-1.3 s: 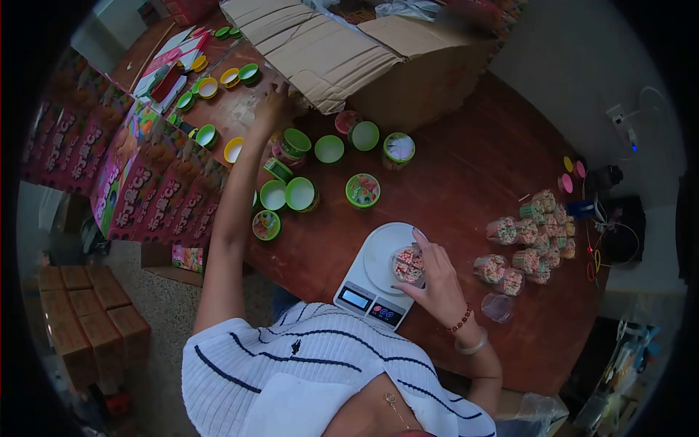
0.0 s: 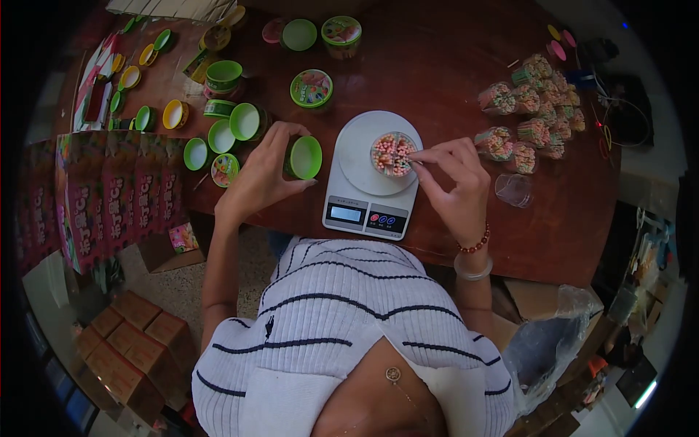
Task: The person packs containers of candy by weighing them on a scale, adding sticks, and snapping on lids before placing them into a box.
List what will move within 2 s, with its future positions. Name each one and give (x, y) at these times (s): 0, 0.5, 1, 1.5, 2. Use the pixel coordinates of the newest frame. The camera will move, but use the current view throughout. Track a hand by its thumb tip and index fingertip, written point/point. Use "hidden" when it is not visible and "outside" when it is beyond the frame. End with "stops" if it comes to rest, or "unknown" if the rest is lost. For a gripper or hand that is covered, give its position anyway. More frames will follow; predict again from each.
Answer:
clear cup of candy sticks: (393, 154) (389, 154) (382, 176) (419, 155) (391, 169)
left hand: (308, 177)/(305, 129) (305, 179)/(294, 133) (378, 206)/(383, 139) (429, 172)/(403, 141) (393, 189)/(398, 142)
right hand: (417, 170)/(419, 150) (405, 170)/(407, 162) (393, 175)/(394, 137) (451, 130)/(403, 121) (406, 157)/(382, 130)

